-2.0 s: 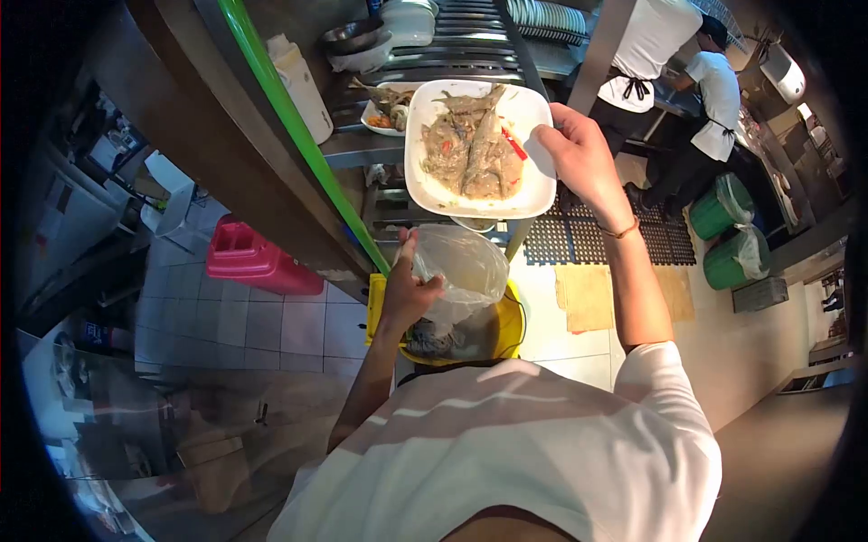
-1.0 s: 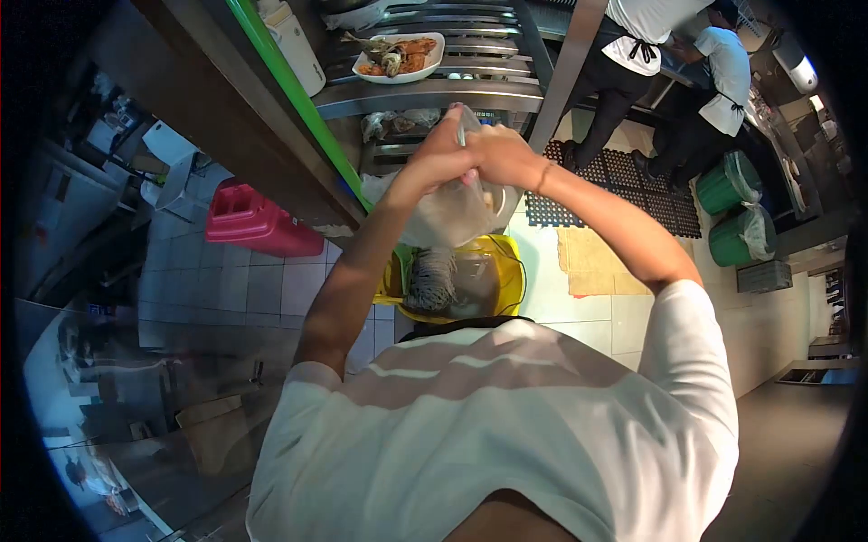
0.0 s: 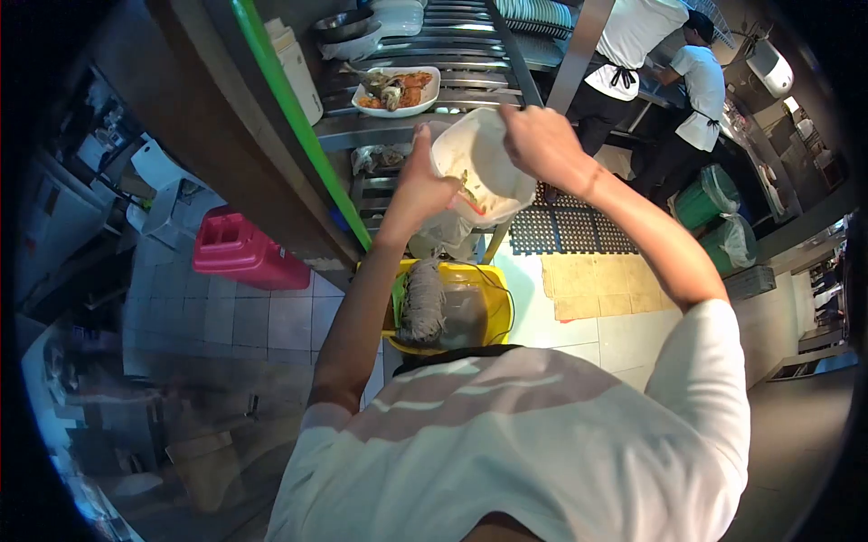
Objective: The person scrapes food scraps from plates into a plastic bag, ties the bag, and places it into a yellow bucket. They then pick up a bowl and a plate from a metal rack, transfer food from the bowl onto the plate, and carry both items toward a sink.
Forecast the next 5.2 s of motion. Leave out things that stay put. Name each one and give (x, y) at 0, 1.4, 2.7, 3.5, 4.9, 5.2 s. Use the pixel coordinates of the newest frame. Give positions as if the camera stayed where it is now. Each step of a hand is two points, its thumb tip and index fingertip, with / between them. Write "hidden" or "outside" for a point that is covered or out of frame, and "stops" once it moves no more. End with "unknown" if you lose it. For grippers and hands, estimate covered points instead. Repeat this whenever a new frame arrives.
white square dish: (483, 165) (536, 176) (515, 192) (465, 196) (490, 191) (490, 191)
clear plastic bag: (445, 228) (516, 228) (463, 191) (400, 274) (479, 200) (466, 201)
left hand: (443, 172)/(418, 117) (529, 180)/(505, 132) (470, 207)/(440, 164) (387, 292)/(356, 252) (396, 60)/(403, 39) (422, 146)/(430, 106)
right hand: (515, 133)/(511, 115) (570, 164)/(567, 144) (554, 178)/(556, 162) (481, 196)/(482, 197) (497, 248)/(453, 228) (470, 233)/(461, 232)

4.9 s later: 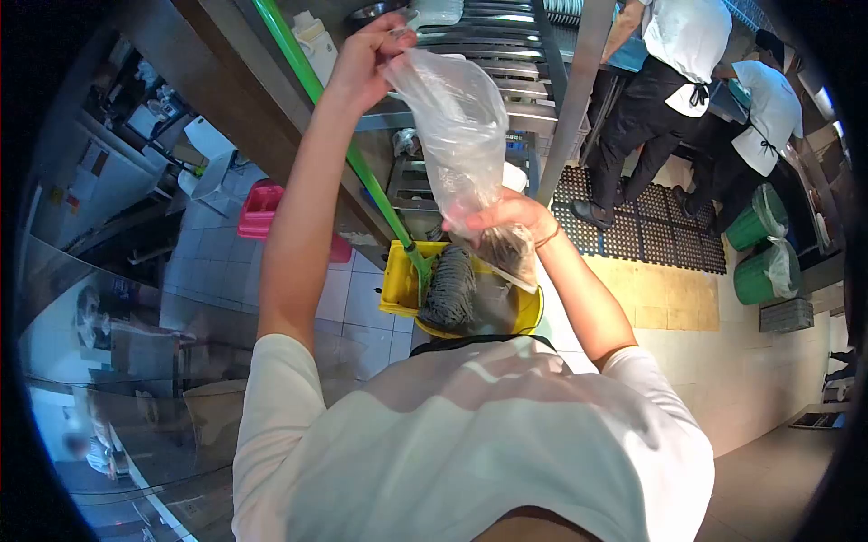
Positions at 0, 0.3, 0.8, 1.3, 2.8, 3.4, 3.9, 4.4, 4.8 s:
clear plastic bag: (468, 169) (455, 169) (452, 193) (456, 211) (455, 277) (465, 242) (471, 242) (496, 264) (482, 247)
left hand: (390, 41)/(397, 22) (402, 114)/(405, 77) (421, 195)/(420, 180) (465, 208)/(463, 206) (459, 244)/(460, 243) (462, 226)/(461, 210) (460, 218)/(452, 203) (493, 245)/(492, 233) (478, 244)/(478, 236)
right hand: (481, 217)/(446, 198) (467, 205)/(461, 205) (466, 202)/(464, 208) (443, 156)/(456, 164) (459, 248)/(455, 240) (464, 220)/(461, 212) (480, 206)/(479, 203) (501, 243)/(498, 241) (480, 229)/(479, 221)

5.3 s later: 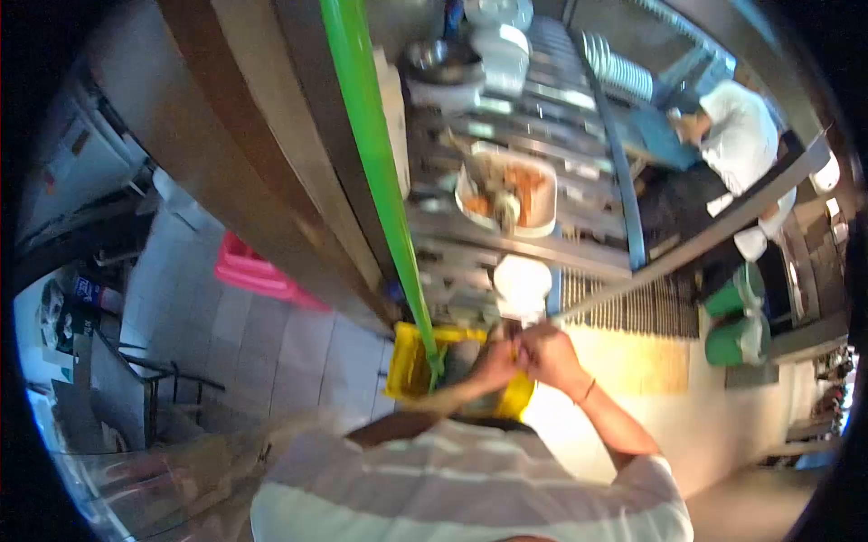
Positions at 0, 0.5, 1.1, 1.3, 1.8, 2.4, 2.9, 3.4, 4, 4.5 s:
clear plastic bag: (515, 346) (501, 288) hidden hidden hidden hidden hidden hidden hidden hidden
stainless steel bowl: (442, 62) (442, 62) (442, 62) (442, 62) (471, 48) (574, 132) stops
plastic-wrapped white soup bowl: (445, 92) (445, 92) (445, 92) (445, 92) (445, 92) (445, 92) (445, 92) (447, 79) (446, 77) (455, 76)
pale piece of meat: hidden hidden hidden (456, 63) (476, 56) (576, 140) stops
left hand: (522, 350)/(524, 336) (495, 273)/(492, 267) (504, 279)/(505, 268) (512, 359)/(516, 352) (481, 372)/(489, 353) (269, 239)/(204, 224) (308, 201)/(235, 188) (301, 205)/(240, 191) stops
right hand: (527, 346)/(524, 344) (544, 322)/(543, 301) (561, 117)/(551, 99) (489, 51)/(481, 60) (508, 59)/(508, 47) (602, 139)/(601, 153) (486, 64)/(493, 66) (481, 68)/(466, 83) (484, 66)/(472, 77) (496, 69)/(483, 73)

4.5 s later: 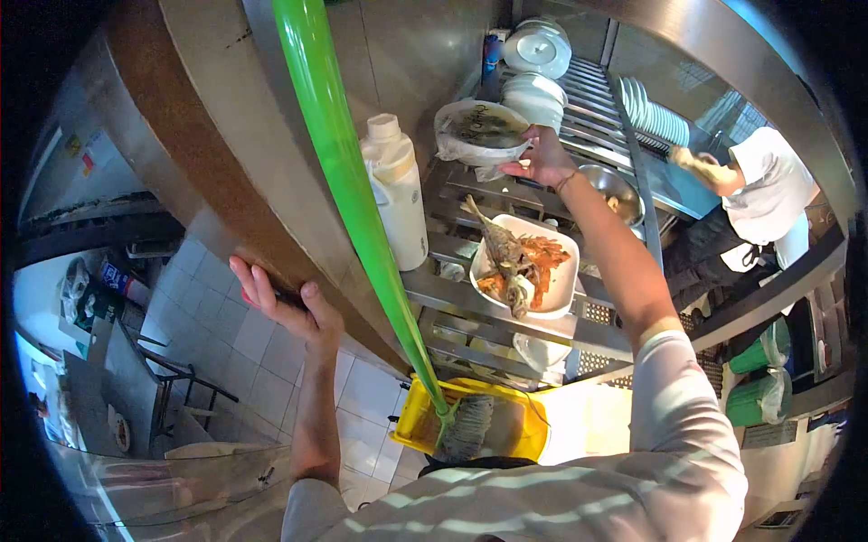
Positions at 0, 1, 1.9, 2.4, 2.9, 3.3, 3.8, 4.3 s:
white plate of shrimp and fish: (525, 267) (525, 267) (526, 266) (551, 254) stops
plastic-wrapped white soup bowl: (483, 134) (458, 182) (471, 191) stops
cooked fish with tail: (505, 252) (505, 252) (505, 252) (505, 252) (505, 252) (505, 252) (505, 252) (525, 236)
left hand: (306, 280)/(252, 263) (311, 279)/(253, 261) (482, 284)/(483, 280) (513, 269)/(518, 270) (472, 378)/(471, 390) (544, 378)/(541, 379) (598, 340)/(586, 336) (571, 280)/(545, 274)
right hand: (525, 128)/(512, 131) (500, 168)/(483, 183) (574, 277)/(572, 272) (594, 265)/(589, 263) (607, 406)/(595, 421) (577, 468)/(580, 456) (608, 433)/(607, 422) (619, 420)/(616, 405)

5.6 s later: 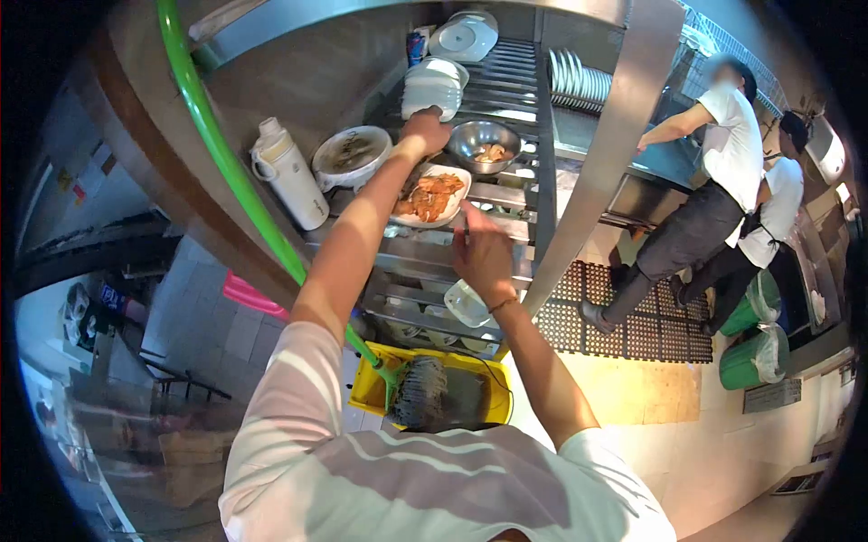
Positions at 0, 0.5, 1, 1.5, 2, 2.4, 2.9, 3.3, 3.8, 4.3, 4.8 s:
stainless steel bowl: (483, 146) (484, 128) (421, 153) (422, 164) (425, 151) (430, 163) (415, 137) (374, 124) (476, 138) (496, 147) (466, 190)
pale piece of meat: (491, 153) (484, 138) (423, 145) (429, 164) (435, 184) (440, 199) (440, 199) (440, 199) (440, 199) (428, 201) (385, 332)
left hand: (451, 122)/(438, 113) (467, 99)/(457, 96) (393, 118)/(400, 102) (392, 154)/(399, 144) (406, 164)/(418, 159) (408, 176)/(422, 172) (373, 128)/(375, 115) (334, 123)/(329, 116) (415, 169)/(406, 178) (422, 198)/(415, 201) (349, 325)/(360, 332)
right hand: (459, 228)/(465, 202) (449, 234)/(456, 209) (451, 224)/(461, 216) (450, 223)/(459, 214) (451, 224)/(461, 216) (453, 226)/(463, 218) (452, 225)/(464, 210) (444, 161)/(461, 148) (506, 152)/(515, 165) (524, 166)/(527, 178) (506, 219)/(503, 220)

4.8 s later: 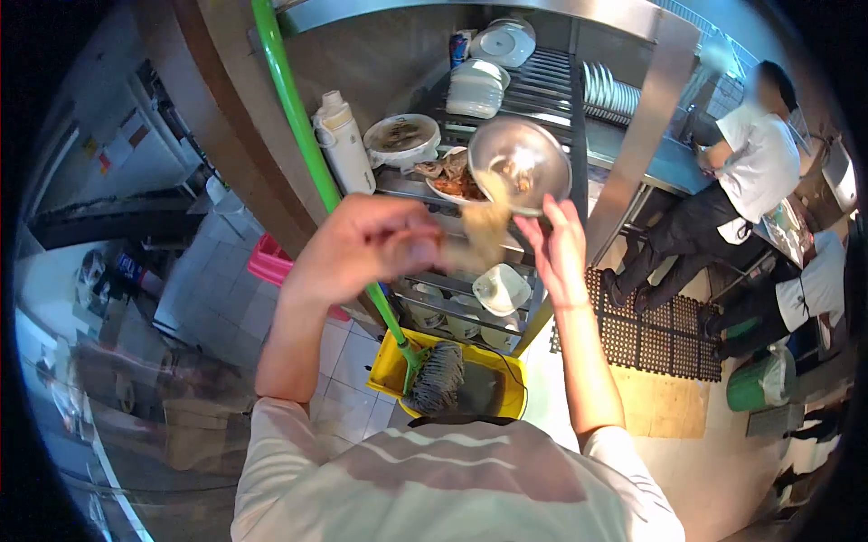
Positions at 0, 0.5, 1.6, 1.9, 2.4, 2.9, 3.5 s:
white square dish: (502, 290) (502, 290) (499, 290) (496, 287) (482, 287) (459, 364) (617, 388)
stainless steel bowl: (519, 165) (556, 349) outside outside outside outside (777, 452)
left hand: (436, 239)/(439, 253) (652, 454)/(640, 451) (496, 307)/(501, 308) (488, 290)/(486, 297) (484, 291)/(486, 302) (545, 351)/(543, 358) (643, 373)/(642, 376)
right hand: (550, 196)/(547, 197) (578, 376)/(576, 375) outside outside outside outside (774, 469)/(773, 470)

